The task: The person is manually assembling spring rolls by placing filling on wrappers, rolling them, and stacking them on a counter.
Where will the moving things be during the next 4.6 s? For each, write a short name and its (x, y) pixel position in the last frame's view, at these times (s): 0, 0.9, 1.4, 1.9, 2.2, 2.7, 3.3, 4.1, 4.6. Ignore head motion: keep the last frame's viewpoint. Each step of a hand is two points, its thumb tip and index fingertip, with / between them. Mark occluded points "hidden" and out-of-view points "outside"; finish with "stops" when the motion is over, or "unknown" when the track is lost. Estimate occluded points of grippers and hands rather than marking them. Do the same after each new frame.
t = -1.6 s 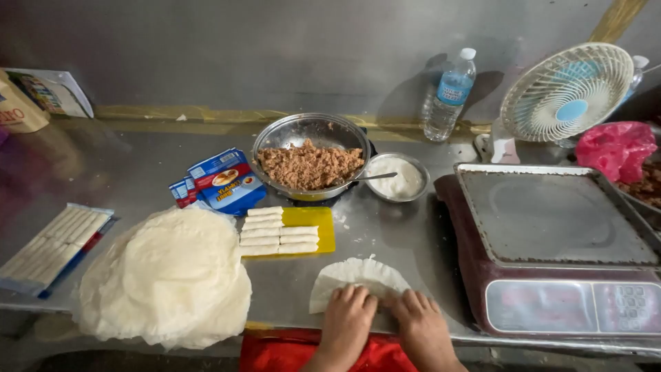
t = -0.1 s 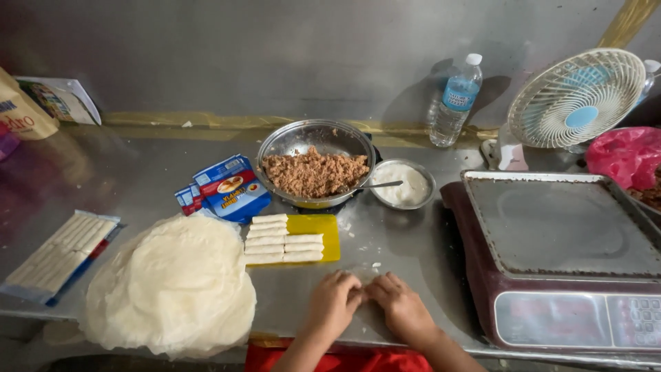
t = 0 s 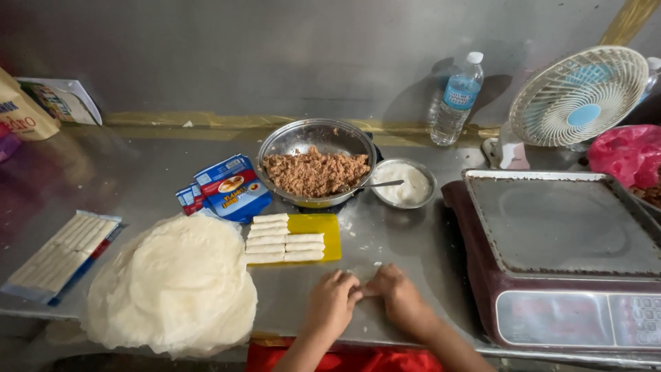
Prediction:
spring roll in thin white wrapper: (364, 290) (365, 274) (361, 297) (350, 260) (305, 229) stops
round white spring roll wrapper: hidden hidden hidden hidden hidden hidden (264, 313) (381, 290) (367, 303)
left hand: (360, 291)/(356, 290) (351, 276)/(357, 273) (349, 298)/(358, 293) (301, 276)/(294, 251) (303, 279)/(296, 254) (302, 278)/(293, 254) (252, 308)/(253, 312) (341, 322)/(365, 298) (351, 359)/(364, 312)
right hand: (372, 287)/(366, 291) (382, 276)/(365, 271) (369, 331)/(359, 302) (356, 261)/(346, 256) (316, 232)/(305, 225) (308, 226)/(304, 229) (288, 326)/(277, 266) (434, 226)/(428, 226) (379, 282)/(375, 258)

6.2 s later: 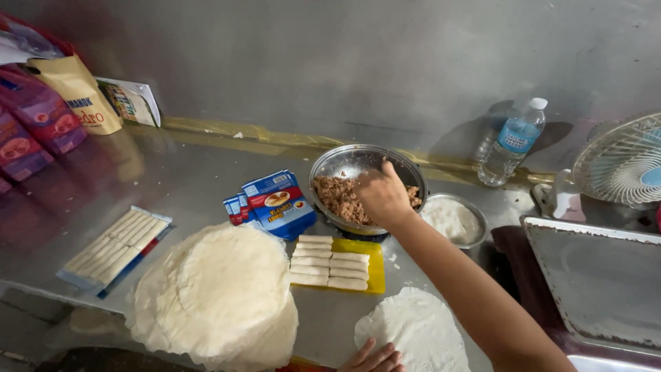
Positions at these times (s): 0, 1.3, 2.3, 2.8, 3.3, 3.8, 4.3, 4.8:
round white spring roll wrapper: hidden (418, 353) (415, 347) (416, 348) (415, 349) (420, 325) (415, 333) (406, 327)
metal fork: (370, 189) (454, 370) (436, 355) (442, 346) (405, 218) (428, 230) stops
right hand: (370, 202)/(366, 200) outside outside/(456, 367) outside (414, 232)/(403, 223) (450, 302)/(439, 300) outside/(430, 363) outside/(418, 352)

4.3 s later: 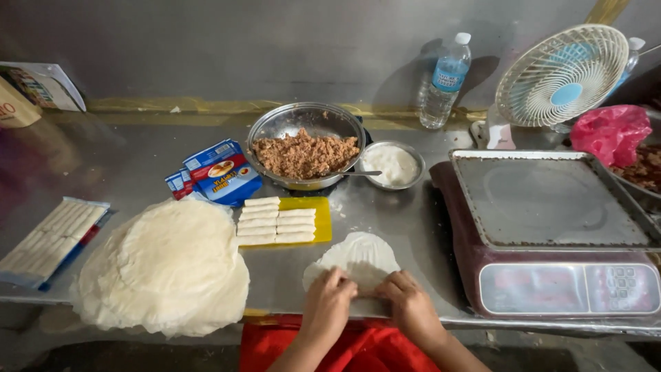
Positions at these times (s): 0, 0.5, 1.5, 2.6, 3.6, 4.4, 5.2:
round white spring roll wrapper: (357, 271) (349, 267) (358, 267) (356, 248) (368, 278) (306, 223) hidden
yellow sheet with spring rolls: (284, 222) (284, 222) (284, 222) (284, 222) (284, 222) (294, 244) (293, 221)
left hand: (353, 293)/(355, 293) (347, 293)/(357, 257) (352, 276)/(353, 274) (342, 251)/(345, 247) (352, 278)/(358, 277) (317, 271)/(295, 239) (206, 284)/(217, 246)
right hand: (378, 302)/(371, 294) (374, 304)/(362, 287) (374, 282)/(367, 276) (363, 251)/(359, 248) (384, 302)/(367, 282) (313, 218)/(312, 222) (302, 237)/(294, 212)

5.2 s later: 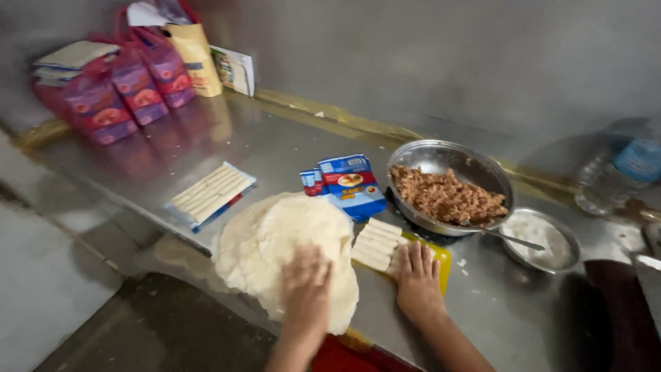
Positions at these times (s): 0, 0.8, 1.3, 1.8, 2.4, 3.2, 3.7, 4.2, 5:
round white spring roll wrapper: (302, 243) (447, 346) (491, 367) (504, 362) (483, 349) (465, 347) (485, 368) outside outside
thin pale spring roll wrapper: hidden hidden hidden hidden hidden hidden outside outside (325, 256)
left hand: (317, 288)/(336, 256) (411, 304)/(406, 314) (450, 355)/(448, 339) (464, 353)/(459, 343) outside outside/(425, 343) outside (458, 364)/(467, 350) (312, 244)/(293, 224)
right hand: (404, 276)/(404, 248) (478, 324)/(458, 297) (496, 367)/(489, 359) (468, 356)/(469, 360) outside (448, 368)/(449, 371) (468, 364)/(473, 340) (507, 368)/(500, 350) outside

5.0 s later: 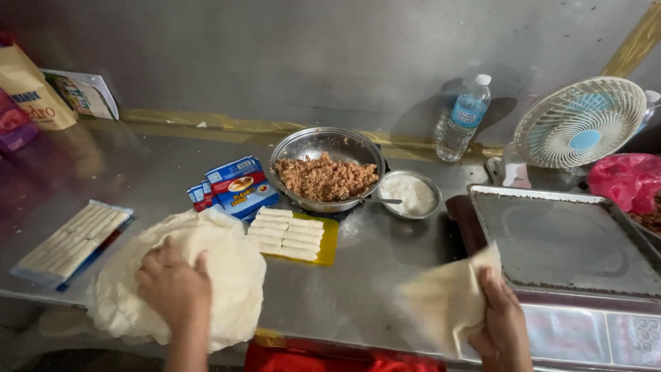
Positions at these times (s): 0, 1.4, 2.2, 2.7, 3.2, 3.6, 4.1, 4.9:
round white spring roll wrapper: (452, 300) (378, 300) (357, 328) (358, 320) (374, 328) (392, 302) (379, 309) (379, 303)
creased pale spring roll wrapper: hidden hidden (344, 305) (343, 317) (196, 281) stops
metal fork: (377, 200) (377, 200) (377, 200) (377, 200) (377, 200) (377, 200) (377, 200) (367, 191)
left hand: (201, 259)/(175, 245) (344, 289)/(344, 288) (360, 311)/(335, 293) (341, 291)/(345, 290) (346, 325)/(312, 258) (368, 325)/(359, 275) (376, 368)/(358, 315) (368, 339)/(365, 335)
right hand: (475, 278)/(465, 282) (362, 299)/(364, 292) (360, 296)/(361, 296) (368, 295)/(365, 294) (375, 331)/(361, 317) (418, 237)/(415, 221) (386, 275)/(383, 248) (374, 200)/(367, 186)

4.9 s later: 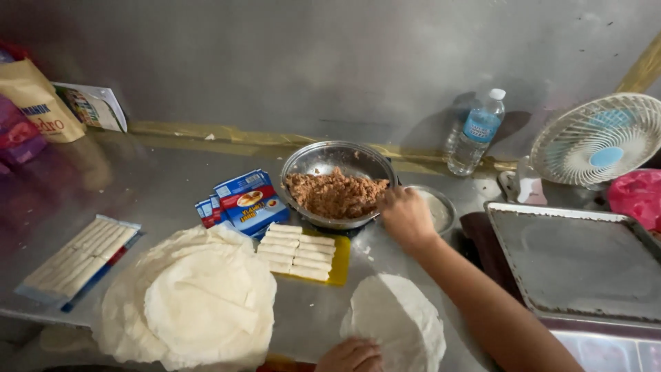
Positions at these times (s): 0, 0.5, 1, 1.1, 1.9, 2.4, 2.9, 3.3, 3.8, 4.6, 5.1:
round white spring roll wrapper: (395, 324) (394, 320) (397, 322) (398, 322) (395, 333) (395, 333) (397, 333) (397, 333) (393, 333) (388, 306) (395, 313)
metal fork: (380, 208) (368, 187) (371, 206) (375, 205) (425, 341) (428, 344) (424, 343) (417, 346) (390, 218) stops
left hand: (384, 364)/(380, 359) (371, 366)/(380, 353) (385, 364)/(385, 359) (390, 371)/(388, 361) (409, 368)/(409, 302) (396, 366)/(373, 301) (398, 370)/(369, 301) outside/(383, 304) outside/(381, 351) (370, 311)/(391, 279) (389, 337)/(389, 335)
right hand: (386, 216)/(379, 202) (389, 192)/(389, 193) (384, 198)/(377, 203) (386, 194)/(377, 201) (466, 333)/(456, 341) (480, 340)/(454, 346) (470, 366)/(456, 358) (449, 370)/(442, 360) (436, 263)/(423, 242) (409, 304)/(391, 298) (424, 345)/(413, 338)

